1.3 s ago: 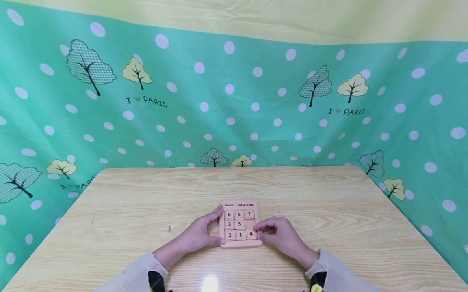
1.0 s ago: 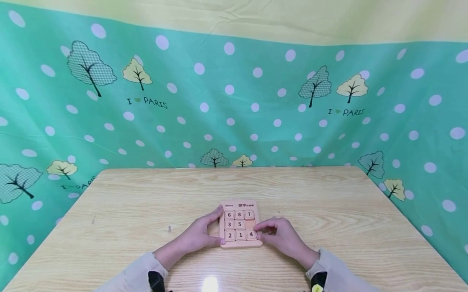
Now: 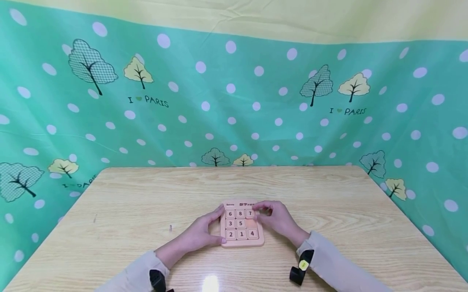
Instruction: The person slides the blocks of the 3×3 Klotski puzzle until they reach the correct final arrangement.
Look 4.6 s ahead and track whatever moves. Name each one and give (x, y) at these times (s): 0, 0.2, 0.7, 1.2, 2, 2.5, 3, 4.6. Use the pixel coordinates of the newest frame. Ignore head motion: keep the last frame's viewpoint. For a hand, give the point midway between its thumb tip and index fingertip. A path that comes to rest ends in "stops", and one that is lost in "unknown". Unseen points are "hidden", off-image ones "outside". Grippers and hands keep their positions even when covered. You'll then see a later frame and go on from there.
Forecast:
wooden tile number 7: (250, 213) (250, 214) (250, 215) (250, 220) (251, 223) hidden hidden (251, 224)
right hand: (251, 215) (250, 215) (250, 217) (251, 221) (250, 224) (238, 214) (233, 213) (242, 215)

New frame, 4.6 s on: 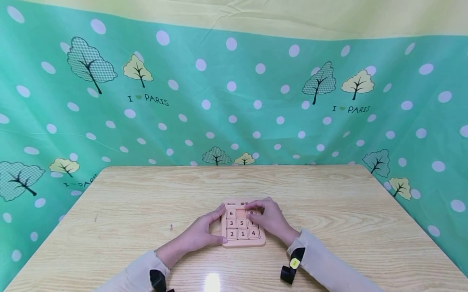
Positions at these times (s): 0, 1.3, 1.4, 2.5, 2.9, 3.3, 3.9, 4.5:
wooden tile number 6: (231, 213) (231, 213) (231, 213) (231, 213) (231, 213) (231, 213) (231, 213) (241, 212)
right hand: (243, 214) (227, 213) (226, 213) (224, 214) (224, 214) (223, 214) (223, 215) (231, 215)

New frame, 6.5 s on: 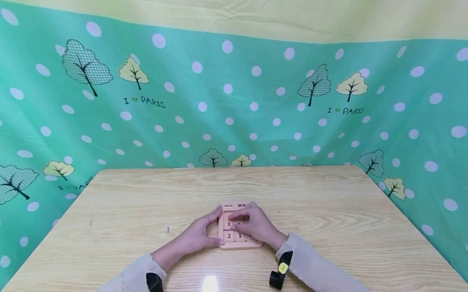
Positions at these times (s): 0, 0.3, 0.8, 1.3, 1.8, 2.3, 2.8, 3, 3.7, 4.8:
wooden tile number 2: (229, 236) (229, 236) (229, 236) (229, 236) (229, 236) (229, 236) (229, 236) (229, 236) (229, 227) (229, 225)
right hand: (227, 225) (227, 223) (226, 218) (226, 217) (228, 219) (227, 234) (227, 239) (228, 238) (227, 230) (233, 231)

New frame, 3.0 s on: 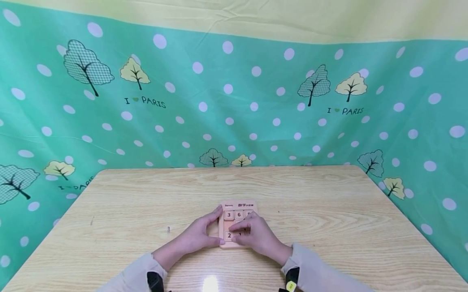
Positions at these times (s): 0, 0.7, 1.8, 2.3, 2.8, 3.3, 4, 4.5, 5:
wooden tile number 2: (229, 235) (229, 227) stops
wooden tile number 1: (240, 234) (240, 234) (240, 234) (240, 235) (240, 235) (232, 236) stops
right hand: (228, 238) (227, 229) (233, 230) (241, 237) (241, 237) (233, 238) (236, 236) (251, 235) (252, 236)

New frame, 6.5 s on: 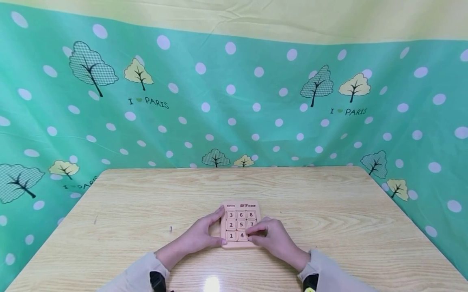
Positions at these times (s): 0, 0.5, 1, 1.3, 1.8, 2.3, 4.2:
wooden tile number 7: (252, 224) (252, 224) (252, 224) (252, 224) (252, 225) (252, 230) (253, 235)
right hand: (244, 239) (245, 235) (253, 225) (253, 225) (253, 226) (254, 231) (252, 220)

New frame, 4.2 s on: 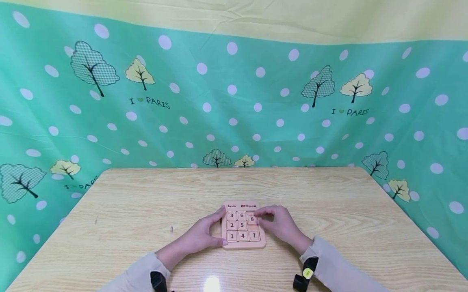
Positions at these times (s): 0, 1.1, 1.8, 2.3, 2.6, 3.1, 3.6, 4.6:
wooden tile number 6: (242, 215) (242, 215) (242, 215) (241, 215) (242, 215) (242, 215) (245, 215) (252, 215)
right hand: (253, 220) (245, 217) (235, 216) stops

